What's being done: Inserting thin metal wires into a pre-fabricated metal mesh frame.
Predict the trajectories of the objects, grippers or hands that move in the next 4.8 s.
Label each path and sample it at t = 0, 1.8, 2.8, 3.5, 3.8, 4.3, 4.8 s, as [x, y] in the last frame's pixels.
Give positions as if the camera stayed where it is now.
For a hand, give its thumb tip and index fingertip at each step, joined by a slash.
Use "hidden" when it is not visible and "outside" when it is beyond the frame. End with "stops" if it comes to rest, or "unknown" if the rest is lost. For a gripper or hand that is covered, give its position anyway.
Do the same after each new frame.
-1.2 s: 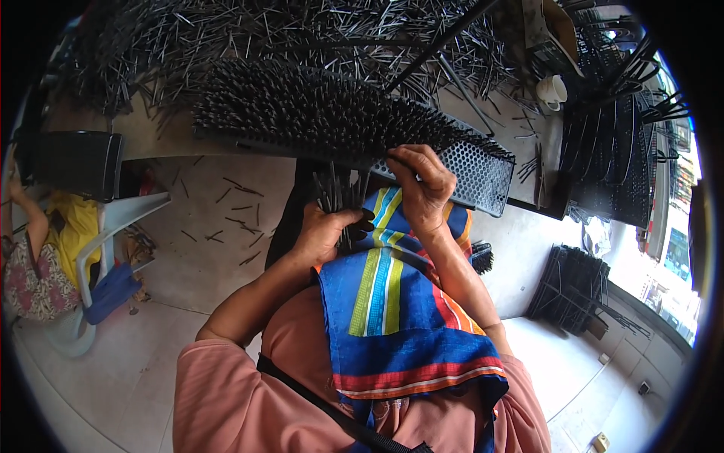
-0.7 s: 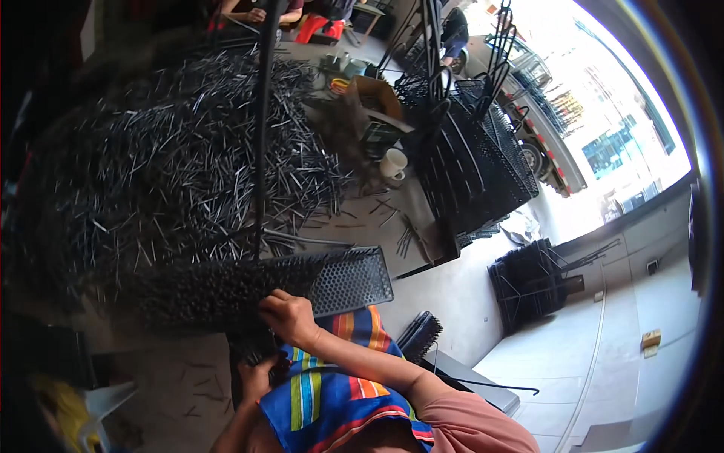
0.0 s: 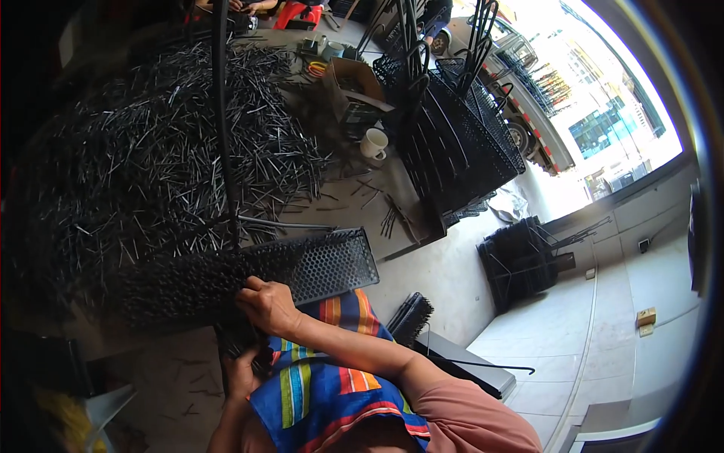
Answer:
bundle of thin dark metal wires: [241, 343] [242, 344] [241, 344] [232, 346] [224, 351] [272, 343] [262, 349]
left hand: [261, 345]/[252, 329] [259, 344]/[256, 337] [255, 353]/[260, 347] [241, 338]/[236, 326] [236, 353]/[234, 345] [289, 348]/[283, 337] [280, 354]/[278, 345]
right hand: [242, 304]/[245, 302] [259, 293]/[255, 286] [261, 304]/[259, 302] [252, 309]/[253, 304] [242, 312]/[245, 308] [277, 328]/[281, 328] [281, 292]/[280, 289]

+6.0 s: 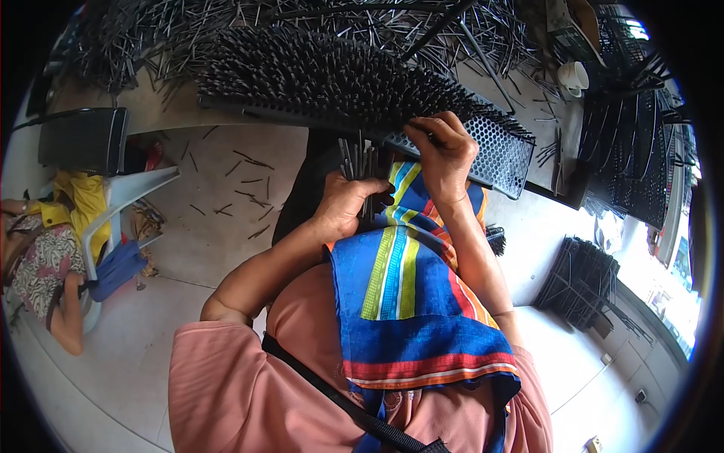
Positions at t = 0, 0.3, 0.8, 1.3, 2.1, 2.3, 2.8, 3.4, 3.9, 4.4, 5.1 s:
bundle of thin dark metal wires: [362, 169] [363, 166] [369, 164] [371, 183] [373, 175] [362, 183] [368, 172] [366, 167] [376, 173] [374, 175] [383, 170]
left hand: [388, 184]/[386, 174] [389, 183]/[387, 173] [400, 183]/[401, 169] [386, 199]/[391, 194] [384, 209]/[386, 197] [378, 206]/[380, 199] [385, 210]/[377, 195] [386, 189]/[389, 175] [400, 193]/[404, 178] [391, 194]/[396, 185] [401, 183]/[405, 173]
right hand: [416, 131]/[417, 123] [412, 129]/[415, 122] [397, 166]/[398, 161] [439, 133]/[445, 131] [450, 130]/[456, 126] [425, 138]/[428, 135] [427, 136]/[430, 132] [418, 122]/[420, 116] [413, 169]/[416, 166] [452, 143]/[457, 140] [432, 142]/[435, 137]

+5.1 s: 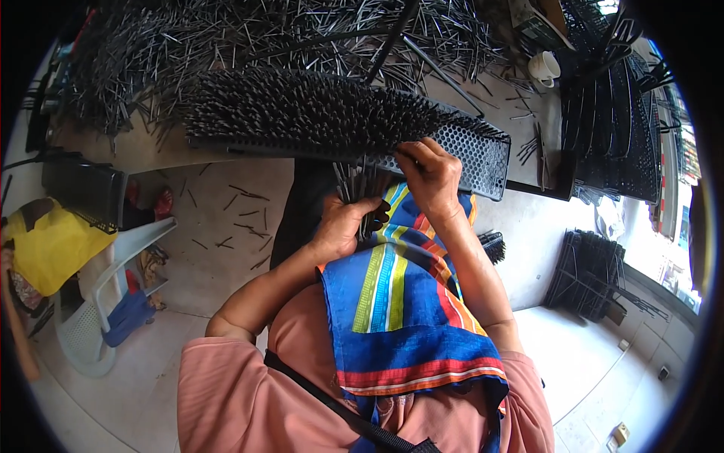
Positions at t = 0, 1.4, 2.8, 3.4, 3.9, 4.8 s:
bundle of thin dark metal wires: [360, 189] [363, 187] [382, 186] [368, 197] [363, 191] [344, 191]
left hand: [378, 199]/[382, 189] [381, 196]/[385, 193] [399, 207]/[406, 196] [383, 210]/[390, 207] [380, 205]/[386, 201] [367, 199]/[371, 188]
right hand: [401, 156]/[404, 150] [440, 154]/[442, 153] [408, 184]/[409, 184] [428, 157]/[433, 154] [420, 160]/[424, 153] [390, 172]/[392, 172]

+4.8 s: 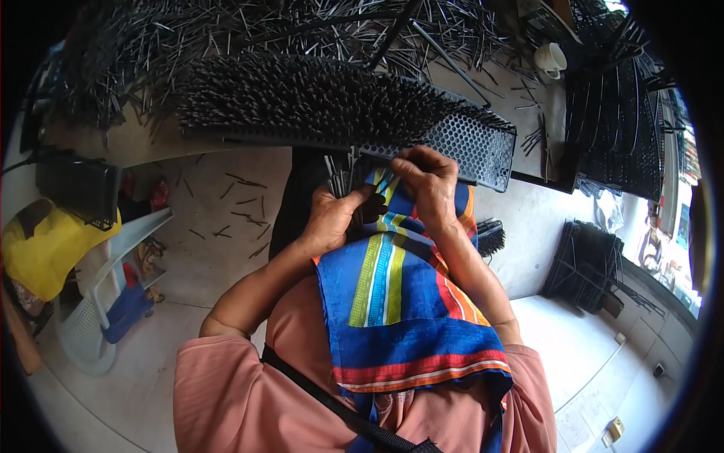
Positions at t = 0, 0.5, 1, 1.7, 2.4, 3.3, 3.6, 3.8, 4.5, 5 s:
bundle of thin dark metal wires: [346, 182] [336, 186] [335, 191] [334, 185] [334, 189] [331, 178] [329, 179] stops
left hand: [370, 190]/[375, 179] [355, 194]/[359, 187] [354, 206]/[354, 192] [355, 198]/[355, 183] [355, 202]/[360, 200] [351, 188]/[352, 182] [352, 187]/[353, 181] stops
right hand: [395, 164]/[397, 163] [385, 138]/[387, 130] [376, 146]/[377, 139] [356, 158]/[359, 154] [377, 139]/[376, 129] [369, 142]/[369, 137] [374, 153]/[376, 133] [374, 153]/[378, 134] [372, 141]/[368, 133] [364, 140]/[359, 130]

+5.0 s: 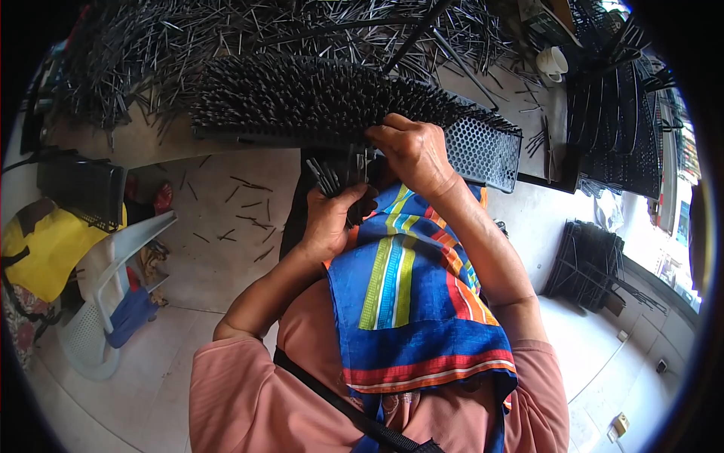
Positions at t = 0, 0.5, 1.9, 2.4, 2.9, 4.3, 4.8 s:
bundle of thin dark metal wires: [339, 181] [340, 181] [364, 187] [362, 183] [375, 186] stops
left hand: [363, 186]/[364, 178] [364, 184]/[364, 173] [376, 203]/[382, 194] [379, 196]/[382, 185] [398, 205]/[403, 187] [397, 205]/[399, 190] [394, 197]/[397, 188]
right hand: [380, 142]/[375, 132] [395, 148]/[381, 121] [409, 142]/[411, 134] [401, 153]/[402, 144] [405, 179]/[405, 177] [426, 154]/[428, 146] [416, 150]/[414, 139]

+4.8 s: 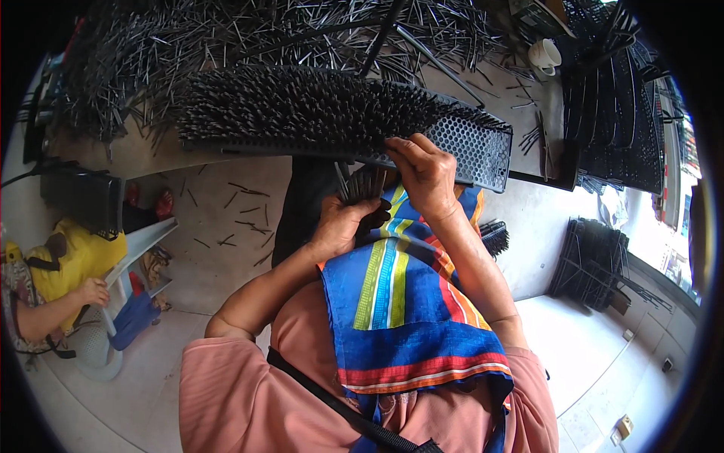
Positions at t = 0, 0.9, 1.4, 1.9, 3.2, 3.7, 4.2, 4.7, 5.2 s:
bundle of thin dark metal wires: [360, 189] [362, 190] [369, 192] [367, 193] [353, 185] [353, 184] [351, 188] [325, 187] [258, 171]
left hand: [377, 201]/[380, 192] [374, 201]/[380, 191] [380, 213]/[388, 202] [380, 205]/[386, 199] [370, 201]/[371, 186] [371, 202]/[371, 184] [370, 204]/[370, 187] [345, 188]/[348, 177] [271, 155]/[270, 146]
right hand: [396, 153]/[393, 142] [426, 155]/[430, 150] [425, 160]/[427, 152] [427, 159]/[429, 150] [403, 164]/[399, 154] [397, 167]/[393, 155] [392, 173]/[384, 159] [461, 169]/[470, 158] [482, 163]/[485, 161]

